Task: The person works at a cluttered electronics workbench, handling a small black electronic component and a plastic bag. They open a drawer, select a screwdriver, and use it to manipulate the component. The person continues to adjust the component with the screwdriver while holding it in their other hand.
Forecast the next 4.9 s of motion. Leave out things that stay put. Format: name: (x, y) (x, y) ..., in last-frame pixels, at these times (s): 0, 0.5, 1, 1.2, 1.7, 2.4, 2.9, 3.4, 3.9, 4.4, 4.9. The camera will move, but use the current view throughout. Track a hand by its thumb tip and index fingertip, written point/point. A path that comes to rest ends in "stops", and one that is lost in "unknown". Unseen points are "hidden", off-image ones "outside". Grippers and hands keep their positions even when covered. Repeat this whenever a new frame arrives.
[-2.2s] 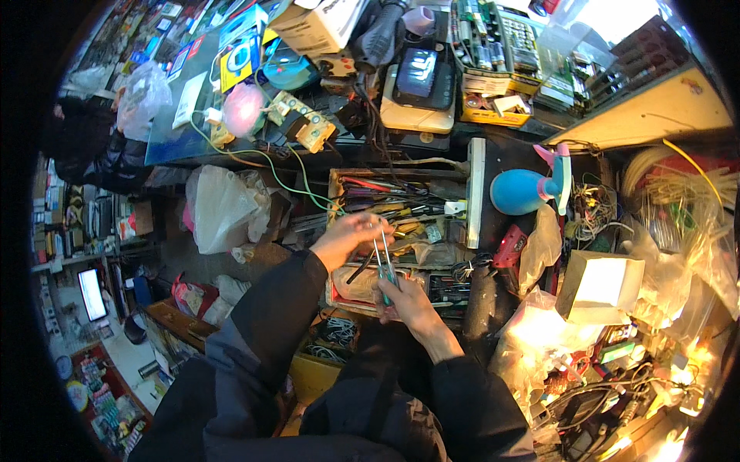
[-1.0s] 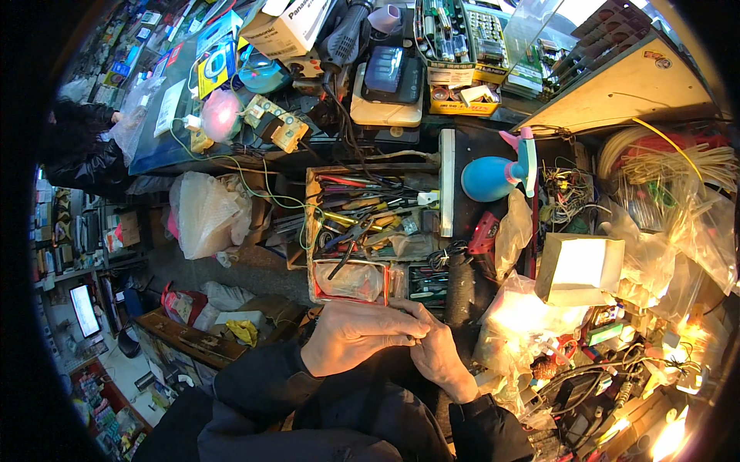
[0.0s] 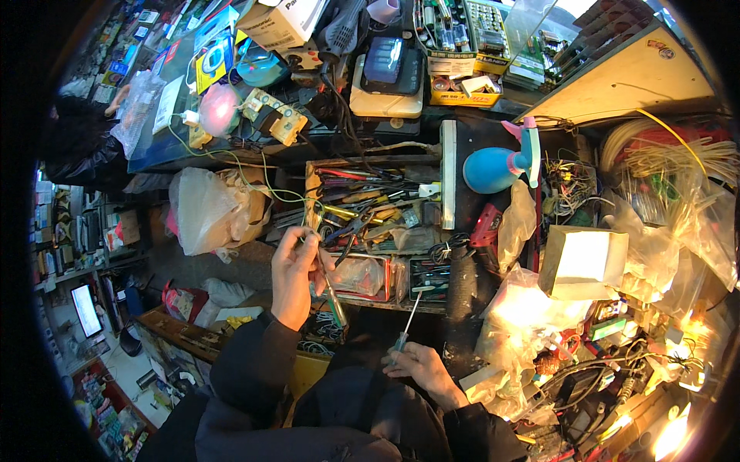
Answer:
green-handled screwdriver: (332, 298) (340, 381) (337, 268) hidden hidden hidden hidden hidden hidden hidden hidden
dark-handled pliers: (349, 233) (349, 233) (349, 233) (349, 233) (347, 224) (354, 200) hidden hidden hidden hidden hidden
roll of black tape: hidden hidden hidden hidden hidden hidden (332, 218) (351, 196) stops
left hand: (312, 238)/(321, 242) (356, 352)/(362, 358) (335, 286)/(338, 276) (344, 227)/(348, 213) (358, 248)/(345, 230) (363, 215)/(365, 194) (327, 224)/(336, 212) (340, 202)/(336, 191) (382, 192)/(388, 172) (364, 213)/(367, 200) (372, 315)/(384, 306)
right hand: (392, 349)/(388, 352) (416, 288)/(413, 288) (420, 333)/(412, 330) (426, 338)/(418, 335) (425, 338)/(418, 336) (429, 340)/(423, 339) (427, 342)/(420, 339) (426, 341)/(420, 338) (427, 344)/(420, 340) (425, 343)/(418, 340) (393, 315)/(395, 300)

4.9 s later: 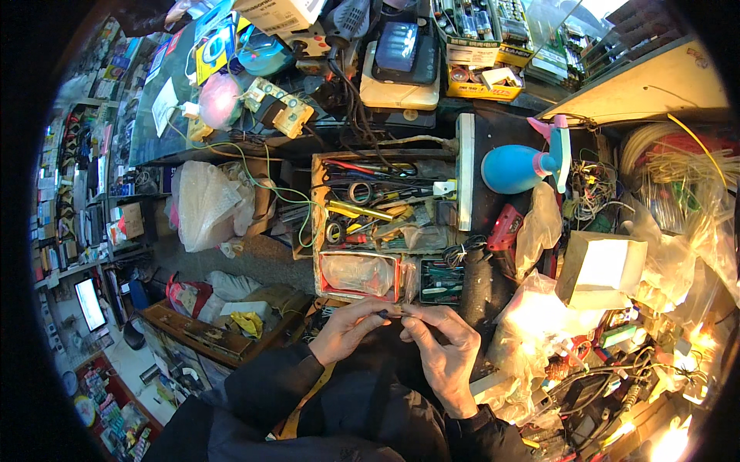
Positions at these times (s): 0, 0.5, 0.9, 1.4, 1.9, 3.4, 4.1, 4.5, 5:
thin small screwdriver: (395, 315) (407, 320) (416, 323) (413, 291) hidden hidden hidden hidden hidden
left hand: (382, 320)/(393, 310) (383, 324)/(394, 313) (385, 347)/(396, 343) (385, 302)/(386, 286) (439, 305)/(454, 289) (346, 242)/(339, 234) (361, 222)/(369, 206) (355, 203)/(351, 200) (364, 214)/(358, 203)
right hand: (404, 323)/(407, 307) (417, 325)/(423, 318) (450, 307)/(436, 310) (400, 361)/(407, 345) (413, 366)/(410, 358) (418, 353)/(418, 373) stops

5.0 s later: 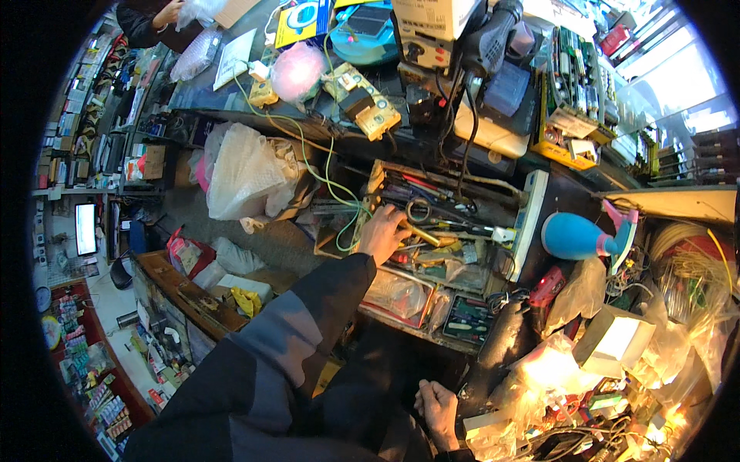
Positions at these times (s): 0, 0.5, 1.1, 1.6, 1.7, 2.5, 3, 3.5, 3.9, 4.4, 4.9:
metal tweezers: hidden hidden hidden hidden hidden hidden hidden hidden (412, 235) (436, 356) (440, 372)
left hand: (405, 231)/(402, 219) (402, 240)/(401, 229) (405, 235)/(404, 225) (394, 253)/(402, 243) (397, 252)/(401, 243) (396, 223)/(395, 219) (391, 220)/(392, 216) (391, 225)/(397, 219) (400, 240)/(411, 236) (422, 362)/(427, 352) (424, 357)/(430, 361)
right hand: (423, 382)/(417, 398) (422, 373)/(417, 389) (425, 374)/(420, 390) (423, 374)/(418, 390) (422, 373)/(418, 389) (421, 373)/(416, 390) (423, 374)/(418, 391) (421, 374)/(415, 389) (419, 373)/(415, 384) (439, 360)/(439, 360) (448, 383)/(453, 370)

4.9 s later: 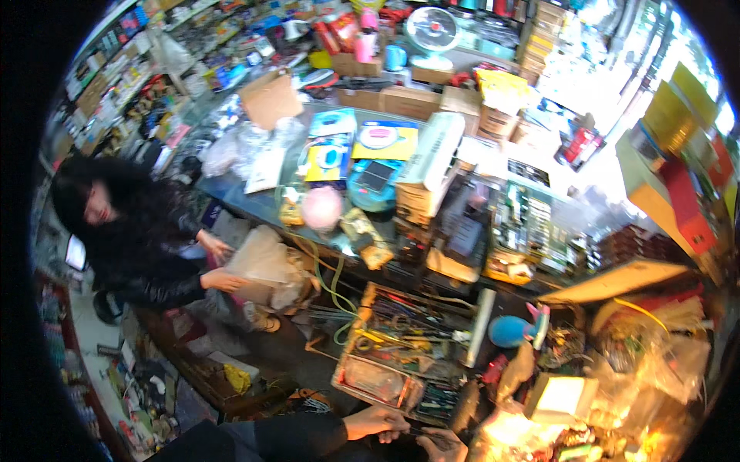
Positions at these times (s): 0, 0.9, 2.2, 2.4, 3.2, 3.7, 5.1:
metal tweezers: (416, 434) outside outside outside outside outside outside
left hand: (403, 425)/(407, 430) outside outside outside outside outside outside
right hand: (423, 439)/(426, 430) outside outside outside outside outside outside

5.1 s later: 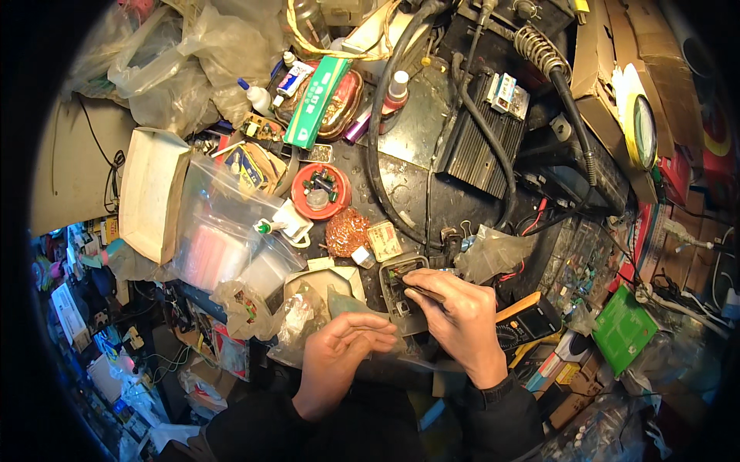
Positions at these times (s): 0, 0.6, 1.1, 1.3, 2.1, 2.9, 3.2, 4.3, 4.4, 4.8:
metal tweezers: (423, 292) (450, 301) (433, 288) (423, 283) (416, 344) (441, 284) (458, 290) (432, 280) (435, 281) (446, 295)
left hand: (372, 335)/(381, 323) (375, 314)/(390, 301) (369, 309)/(385, 306) (370, 310)/(386, 307) (367, 295)/(392, 296) (367, 302)/(380, 297) (367, 301)/(380, 296) (377, 302)/(393, 295) stops
right hand: (412, 292)/(412, 278) (437, 295)/(442, 285) (422, 287)/(426, 278) (414, 283)/(416, 275) (401, 338)/(405, 326) (430, 284)/(433, 272) (443, 287)/(447, 278) (426, 278)/(427, 270) (429, 280)/(429, 272) (439, 294)/(441, 284)

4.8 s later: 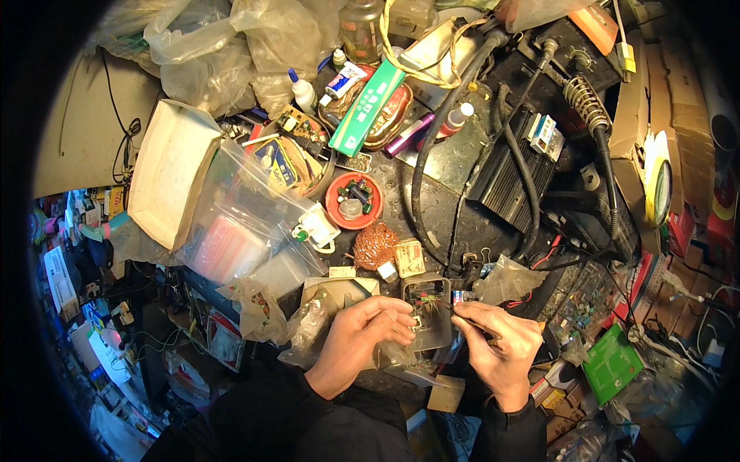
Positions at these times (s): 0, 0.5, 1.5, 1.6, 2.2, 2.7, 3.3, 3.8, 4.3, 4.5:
metal tweezers: (465, 318) (474, 344) (466, 320) (465, 328) (468, 371) (464, 365) (469, 332) (483, 340) (450, 344) (444, 336)
small green LED: hidden (389, 317) hidden hidden hidden hidden (359, 329) (360, 334) (365, 369) (366, 371)
small green LED: hidden hidden (428, 295) (428, 304) hidden hidden (370, 329) (369, 338) hidden hidden
left hand: (395, 313)/(410, 309) (383, 296)/(410, 305) (392, 305)/(408, 303) (401, 311)/(409, 300) (387, 296)/(399, 296) (388, 304)/(400, 306) (348, 292)/(390, 303) (353, 306)/(392, 312) (363, 361)/(383, 349) (365, 361)/(385, 352)
right hand: (458, 316)/(462, 307) (457, 335)/(468, 325) (459, 316)/(463, 307) (460, 326)/(465, 318) (450, 358)/(454, 349) (445, 356)/(460, 343) (462, 326)/(467, 320) (467, 334)/(476, 326) (442, 337)/(450, 330) (435, 329)/(442, 322)

